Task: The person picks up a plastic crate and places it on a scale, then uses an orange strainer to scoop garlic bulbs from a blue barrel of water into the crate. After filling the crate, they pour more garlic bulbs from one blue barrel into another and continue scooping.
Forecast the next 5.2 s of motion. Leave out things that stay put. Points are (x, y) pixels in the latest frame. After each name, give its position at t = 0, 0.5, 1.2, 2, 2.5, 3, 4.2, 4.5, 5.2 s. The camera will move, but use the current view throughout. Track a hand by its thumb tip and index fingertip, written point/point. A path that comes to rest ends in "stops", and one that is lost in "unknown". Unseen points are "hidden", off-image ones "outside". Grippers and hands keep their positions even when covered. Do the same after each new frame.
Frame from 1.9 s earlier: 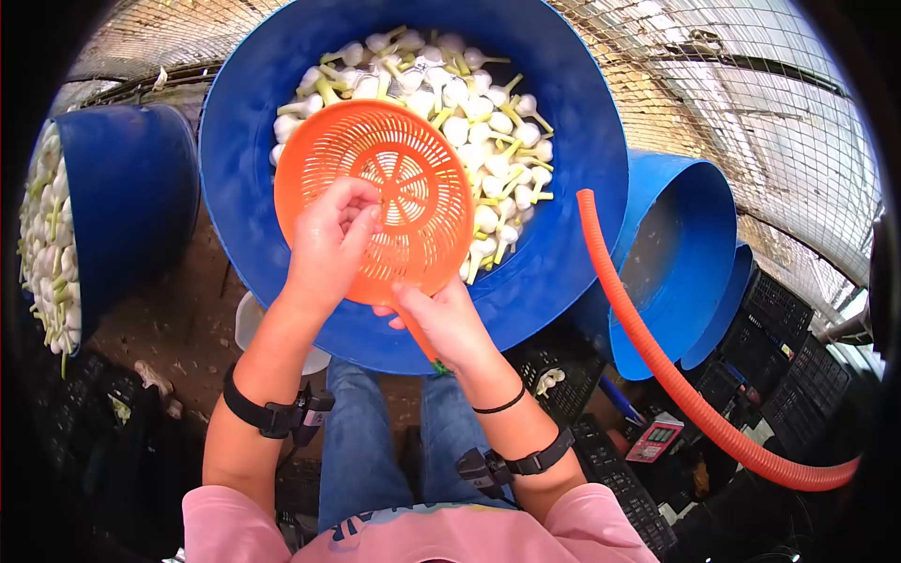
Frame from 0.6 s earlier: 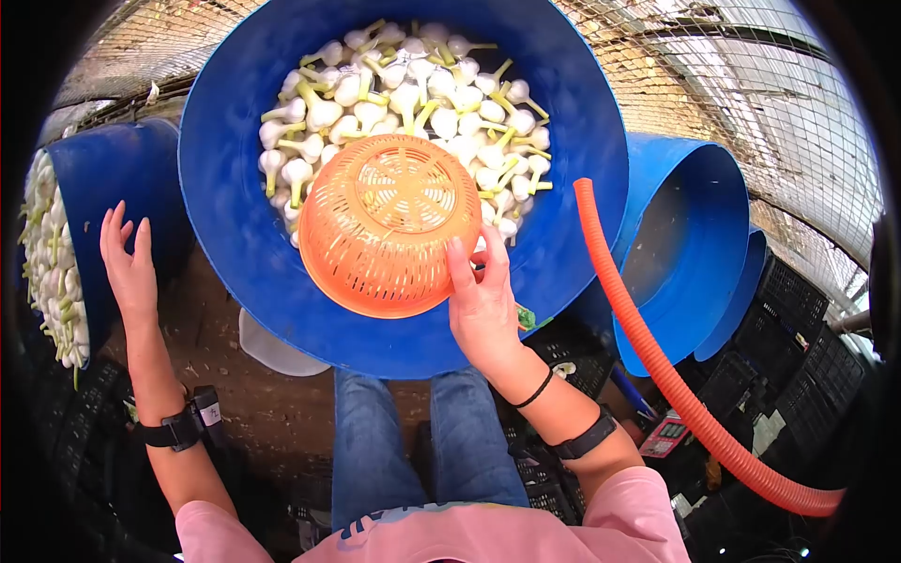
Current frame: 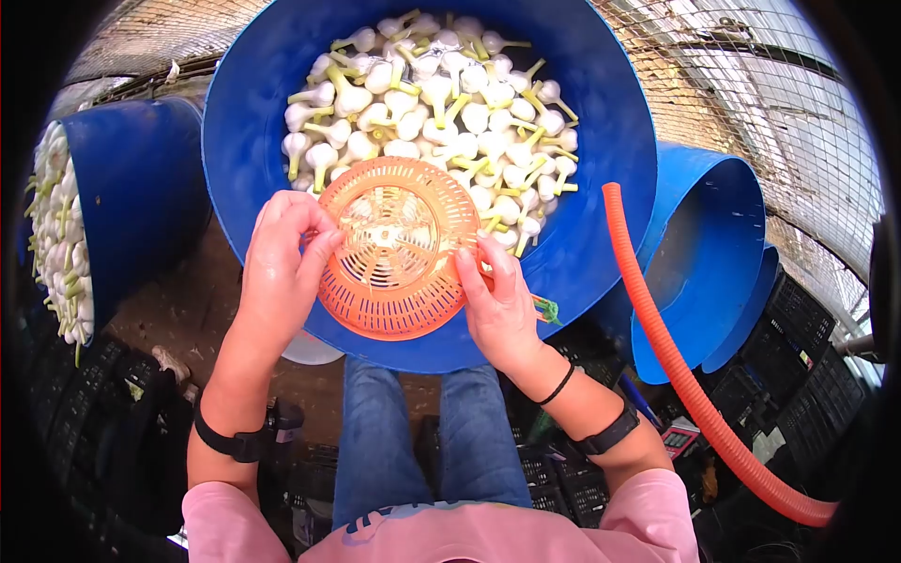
orange plastic strainer: (396, 248) (401, 259) (405, 261) (409, 278) (405, 290) (407, 295) (402, 285) (401, 284) (574, 136)
left hand: (337, 242)/(331, 237) (337, 255)/(331, 252) (344, 267)/(337, 267) (389, 271)/(388, 263) (410, 281)/(402, 271) (397, 281)/(423, 261) (389, 252)/(390, 244) (373, 221)/(370, 220) (258, 144)/(232, 107)
right hand: (475, 290)/(450, 252) (481, 299)/(452, 264) (481, 299)/(454, 262) (470, 308)/(447, 270) (458, 319)/(421, 281) (458, 315)/(419, 281) (450, 324)/(407, 297) (458, 316)/(418, 287) (577, 186)/(628, 155)

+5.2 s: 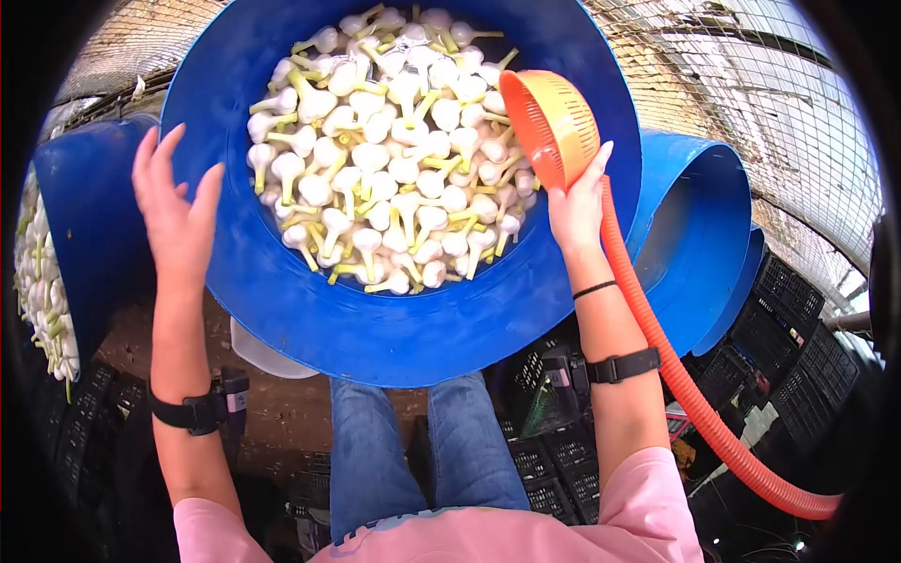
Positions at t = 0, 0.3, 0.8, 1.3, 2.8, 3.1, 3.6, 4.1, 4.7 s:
orange plastic strainer: (552, 129) (513, 92) (423, 175) (504, 116) (460, 302) (519, 391) (592, 467) (608, 454) (559, 236)
bunch of white garlic bulbs: hidden hidden hidden hidden (406, 290) (497, 405) (594, 460) (587, 421) hidden
left hand: (213, 166)/(183, 130) (308, 130)/(253, 141) (312, 182)/(303, 181) (336, 168)/(299, 148) (380, 339)/(373, 262) (541, 513)/(536, 456) (609, 478)/(621, 454) (534, 420)/(531, 418) (412, 309)/(402, 273)
right hand: (557, 183)/(611, 148) (522, 140)/(556, 92) (454, 228)/(455, 168) (535, 159)/(542, 113) (457, 383)/(483, 322) (502, 457)/(511, 419) (570, 489)/(585, 478) (580, 469)/(605, 476) (565, 306)/(635, 277)

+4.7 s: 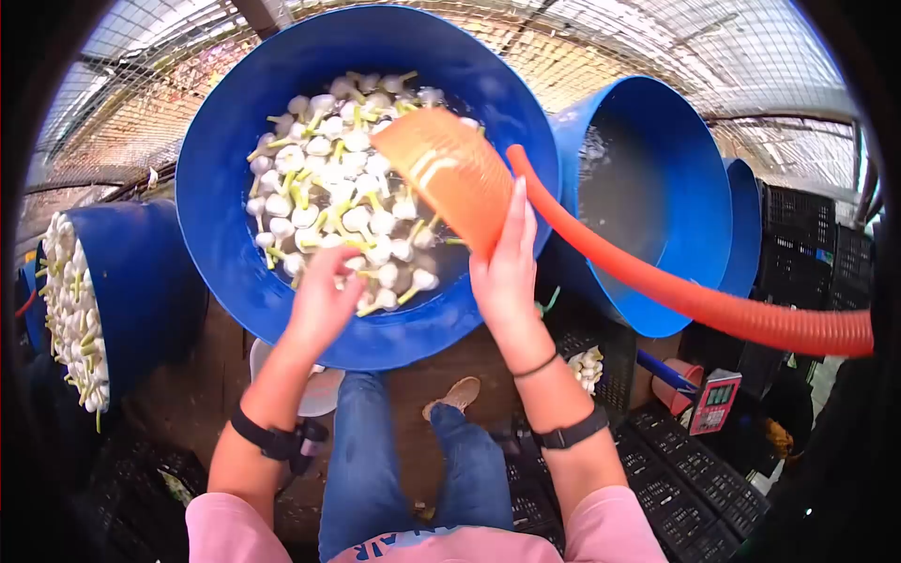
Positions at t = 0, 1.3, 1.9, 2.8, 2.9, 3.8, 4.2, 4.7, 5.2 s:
orange plastic strainer: (448, 176) (390, 239) (428, 259) (649, 435) (647, 436) (395, 81) (427, 165) (400, 223) (394, 241)
bunch of white garlic bulbs: hidden (361, 241) (388, 252) (621, 415) (626, 410) hidden hidden hidden hidden
left hand: (362, 281)/(351, 253) (327, 210)/(331, 212) (343, 210)/(337, 192) (628, 408)/(623, 381) (599, 403)/(597, 378) (301, 166)/(296, 144) (308, 185)/(285, 186) (312, 200)/(325, 219) (367, 218)/(357, 212)
right hand: (489, 242)/(532, 184) (396, 261)/(409, 226) (435, 315)/(473, 258) (628, 461)/(658, 454) (625, 459)/(654, 452) (436, 111)/(423, 69) (451, 182)/(439, 147) (406, 245)/(408, 235) (405, 260)/(421, 230)

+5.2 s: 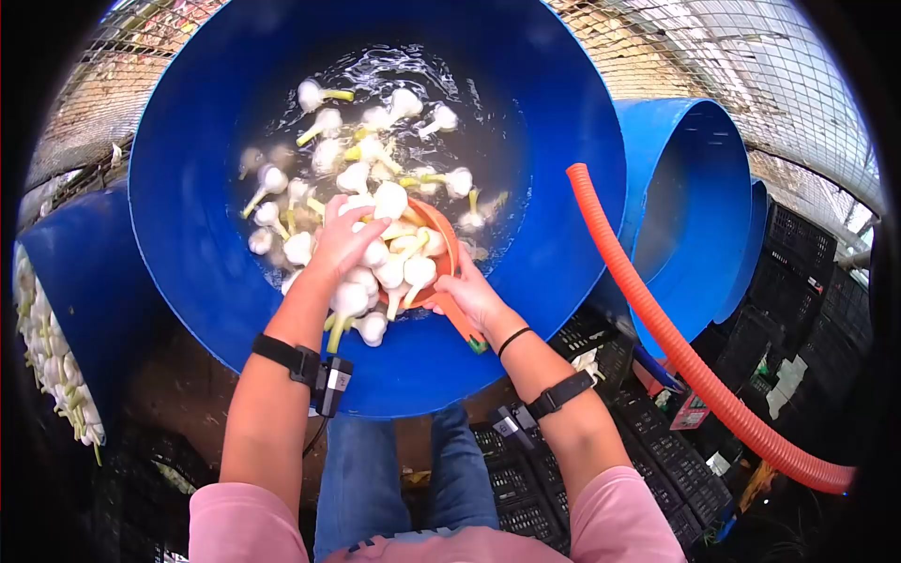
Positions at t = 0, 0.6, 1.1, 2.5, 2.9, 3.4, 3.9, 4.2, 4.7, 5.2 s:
orange plastic strainer: (417, 253) (490, 331) (608, 463) (435, 52) (352, 138) (387, 223) (421, 237) (426, 255) (513, 353) (626, 457)
bunch of white garlic bulbs: (386, 245) (475, 326) (623, 461) hidden hidden hidden hidden hidden hidden hidden
bunch of white garlic bulbs: hidden hidden hidden hidden hidden (361, 264) (387, 244) (386, 247) (466, 346) (622, 450)
left hand: (386, 227)/(369, 211) (504, 354)/(507, 311) (628, 480)/(648, 464) (269, 167)/(256, 145) (288, 164)/(266, 169) (307, 218)/(306, 238) (345, 218)/(347, 226) (345, 230)/(332, 224) (505, 373)/(464, 343) (652, 464)/(662, 450)
right hand: (434, 281)/(447, 237) (504, 394)/(530, 317) (594, 493)/(614, 461) (466, 113)/(477, 47) (378, 169)/(373, 121) (395, 243)/(397, 232) (442, 262)/(446, 214) (450, 296)/(462, 242) (523, 425)/(543, 356) (606, 494)/(626, 466)

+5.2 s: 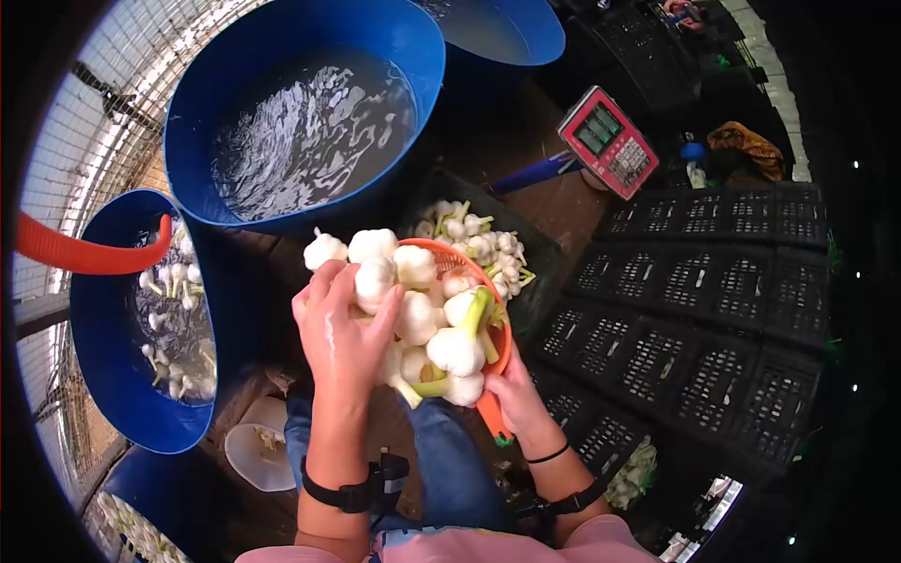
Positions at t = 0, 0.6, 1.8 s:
orange plastic strainer: (450, 312) (576, 283) (169, 261)
bunch of white garlic bulbs: (415, 312) (484, 257) hidden
left hand: (387, 299)/(358, 271) (385, 333)/(367, 316) (167, 360)/(166, 370)
right hand: (478, 382)/(490, 318) (559, 320)/(597, 301) (185, 258)/(166, 239)

